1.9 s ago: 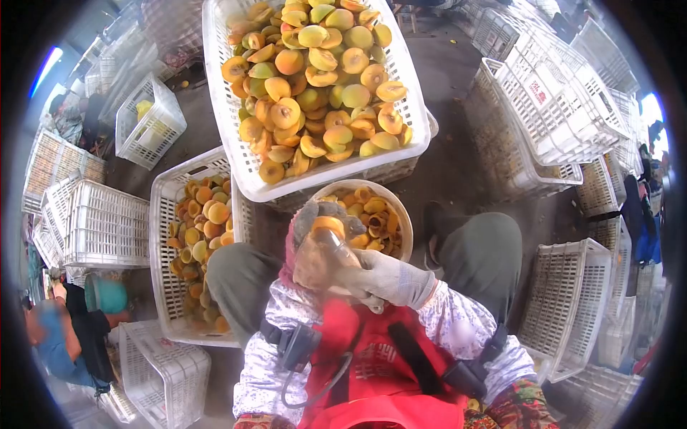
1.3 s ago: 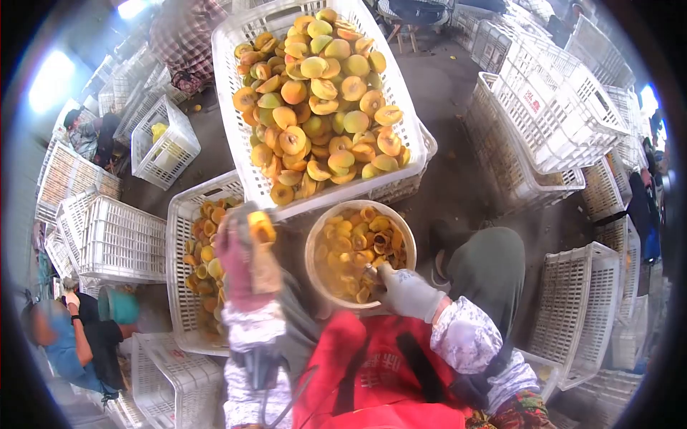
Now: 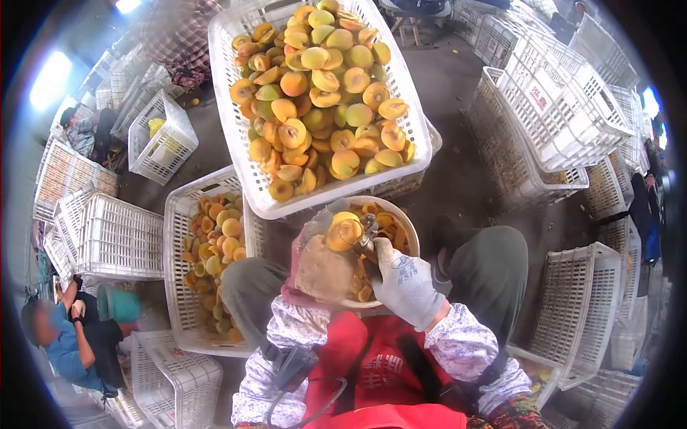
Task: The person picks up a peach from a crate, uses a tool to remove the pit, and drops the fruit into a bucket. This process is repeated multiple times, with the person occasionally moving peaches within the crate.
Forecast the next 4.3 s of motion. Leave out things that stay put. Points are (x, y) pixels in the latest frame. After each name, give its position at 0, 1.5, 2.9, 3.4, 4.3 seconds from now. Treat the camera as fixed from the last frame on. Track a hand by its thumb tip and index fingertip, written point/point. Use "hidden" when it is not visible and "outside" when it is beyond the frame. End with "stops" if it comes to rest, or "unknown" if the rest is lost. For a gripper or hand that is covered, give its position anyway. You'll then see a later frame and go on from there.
metal pitting tool with wooden handle: (366, 240) (355, 274) (349, 255) (348, 260) (344, 272)
orange peach half: (343, 231) (323, 231) hidden hidden hidden
left hand: (365, 243)/(360, 218) (295, 222)/(311, 211) (342, 243)/(339, 219) (311, 224)/(339, 220) (306, 217)/(330, 217)
right hand: (370, 270)/(376, 243) (355, 298)/(353, 299) (360, 275)/(363, 251) (353, 282)/(359, 263) (349, 297)/(352, 304)

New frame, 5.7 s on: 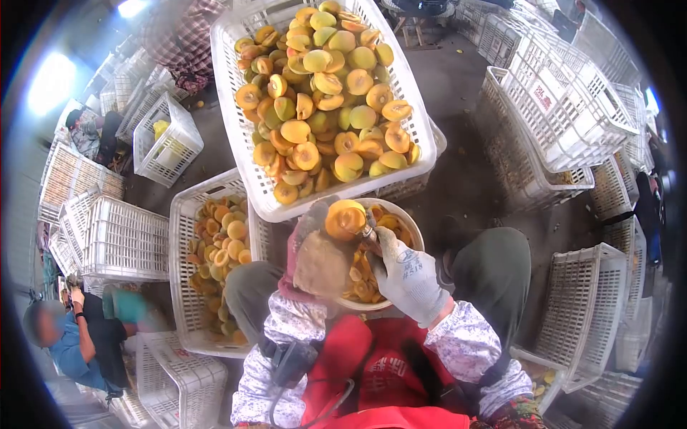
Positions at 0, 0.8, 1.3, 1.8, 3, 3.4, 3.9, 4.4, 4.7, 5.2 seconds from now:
metal pitting tool with wooden handle: (368, 234) (358, 261) (360, 274) (359, 270) (349, 224) (354, 239) (350, 266) (389, 263) (378, 253) (381, 230)
large orange peach half: (346, 219) (340, 238) (349, 254) (344, 234) hidden hidden hidden hidden hidden hidden
orange peach half: hidden hidden hidden hidden (327, 204) (336, 222) (340, 240) (210, 235) hidden hidden
left hand: (355, 231)/(354, 206) (330, 210)/(351, 223) (341, 221)/(359, 222) (320, 210)/(342, 217) (307, 208)/(307, 186) (324, 216)/(335, 206) (319, 217)/(339, 221) (205, 228)/(203, 215) (277, 185)/(267, 168) (309, 182)/(303, 164)
right hand: (375, 258)/(379, 232) (359, 285)/(356, 282) (363, 297)/(358, 298) (356, 296)/(366, 301) (354, 253)/(358, 223) (362, 262)/(368, 245) (346, 285)/(346, 276) (389, 276)/(398, 266) (385, 271)/(390, 255) (382, 252)/(389, 235)

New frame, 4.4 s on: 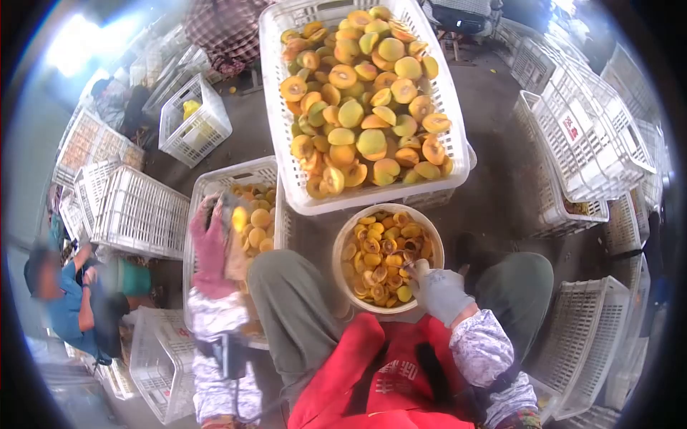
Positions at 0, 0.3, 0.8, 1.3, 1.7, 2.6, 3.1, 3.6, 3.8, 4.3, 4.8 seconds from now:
metal pitting tool with wooden handle: (412, 269) (404, 258) (414, 235) (392, 247) (385, 250) (388, 271) (383, 269) (407, 259) (415, 253) (429, 247) (392, 245)
yellow peach half: hidden hidden (344, 181) (371, 230) (371, 232) (379, 246) (377, 234) hidden hidden hidden hidden
orange peach half: hidden hidden hidden (359, 174) (359, 174) (359, 174) (359, 174) (359, 174) (357, 173) (351, 170) (372, 233)
left hand: (236, 210)/(235, 197) (316, 179)/(307, 160) (346, 180)/(341, 162) (373, 229)/(373, 204) (353, 216)/(373, 210) (368, 215)/(386, 227) (365, 206)/(379, 217) (305, 177)/(292, 167) (373, 202)/(369, 177) (349, 174)/(343, 163) (386, 250)/(386, 223)
right hand: (411, 282)/(420, 273) (409, 276)/(415, 262) (412, 257)/(420, 242) (397, 271)/(403, 249) (391, 274)/(398, 256) (387, 299)/(381, 299) (384, 295)/(386, 300) (409, 275)/(419, 267) (417, 270)/(428, 262) (426, 269)/(435, 253) (396, 269)/(405, 245)

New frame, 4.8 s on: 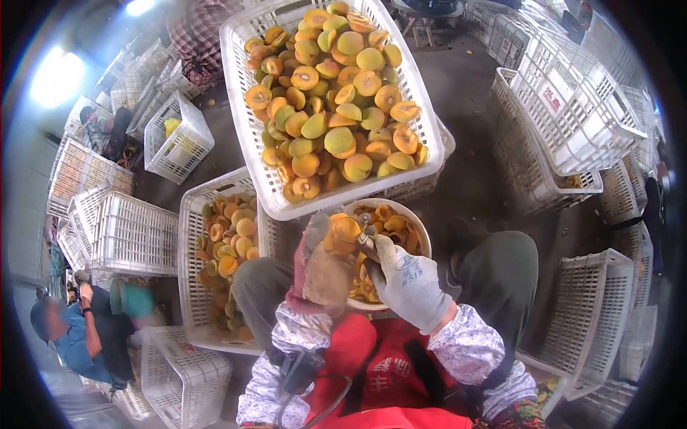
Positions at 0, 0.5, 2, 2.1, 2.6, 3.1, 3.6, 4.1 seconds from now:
metal pitting tool with wooden handle: (365, 242) (357, 256) (371, 265) (376, 261) (392, 254) (369, 230) (367, 250) (372, 254)
orange peach half: (342, 233) (338, 237) (288, 216) (268, 214) hidden hidden hidden hidden
green-orange peach half: (340, 142) (340, 142) (340, 142) (340, 142) (341, 135) (340, 213) (351, 234) (356, 243)
left hand: (359, 248)/(356, 221) (309, 216)/(340, 216) (269, 208)/(274, 196) (250, 206)/(255, 193) (354, 153)/(343, 130) (342, 218)/(336, 195) (370, 239)/(369, 221) (355, 232)/(358, 226)
right hand: (372, 266)/(379, 241) (365, 278)/(371, 257) (368, 281)/(375, 274) (373, 278)/(382, 269) (395, 270)/(405, 260) (375, 254)/(385, 236) (374, 273)/(381, 250) (383, 276)/(387, 251)

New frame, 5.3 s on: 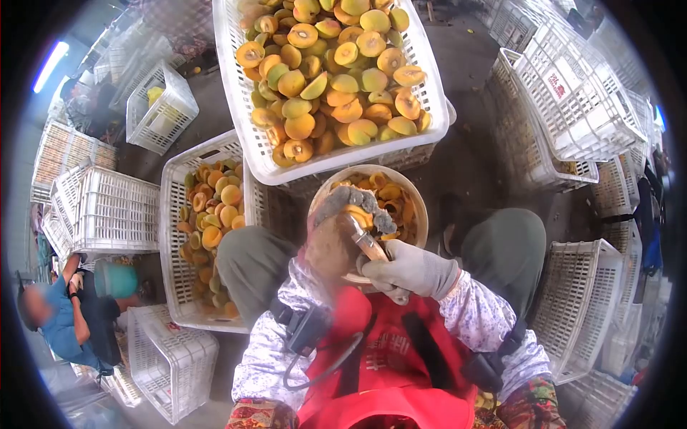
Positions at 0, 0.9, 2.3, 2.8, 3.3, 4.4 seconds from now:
metal pitting tool with wooden handle: (366, 242) (382, 227) (358, 225) (355, 245) (383, 229) (388, 206)
orange peach half: hidden (303, 122) (342, 202) (343, 216) (239, 188) hidden
left hand: (364, 207)/(373, 205) (312, 133)/(283, 120) (320, 186)/(345, 181) (324, 191)/(348, 192) (244, 175)/(237, 153) (342, 136)/(327, 126)
right hand: (365, 272)/(370, 281) (388, 245)/(398, 237) (365, 251)/(369, 223) (357, 270)/(359, 275) (384, 249)/(393, 243) (383, 228)/(391, 213)

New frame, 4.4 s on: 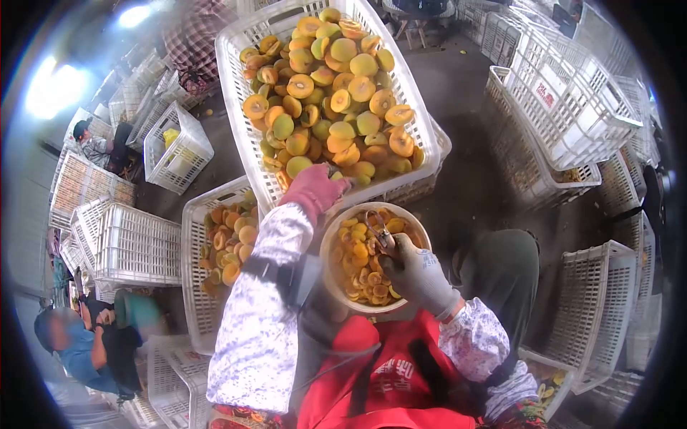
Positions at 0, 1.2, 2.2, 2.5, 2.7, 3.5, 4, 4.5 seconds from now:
metal pitting tool with wooden handle: (385, 240) (363, 257) (361, 279) (353, 283) (374, 278) (386, 246) (362, 248) (359, 256)
yellow-green peach half: (335, 176) (347, 242) (344, 261) (343, 249) (285, 239) hidden hidden hidden
yellow peach half: hidden hidden hidden hidden hidden (303, 165) (342, 232) (340, 237)
left hand: (343, 179)/(330, 169) (363, 249)/(358, 230) (348, 252)/(345, 240) (331, 240)/(340, 227) (251, 231)/(262, 214) (301, 170)/(307, 153) (349, 238)/(345, 217) (320, 223)/(340, 220)
right hand: (382, 261)/(389, 246) (372, 274)/(376, 257) (364, 299)/(370, 293) (355, 305)/(366, 312) (377, 295)/(381, 288) (385, 266)/(392, 246) (366, 268)/(372, 252) (369, 276)/(372, 250)

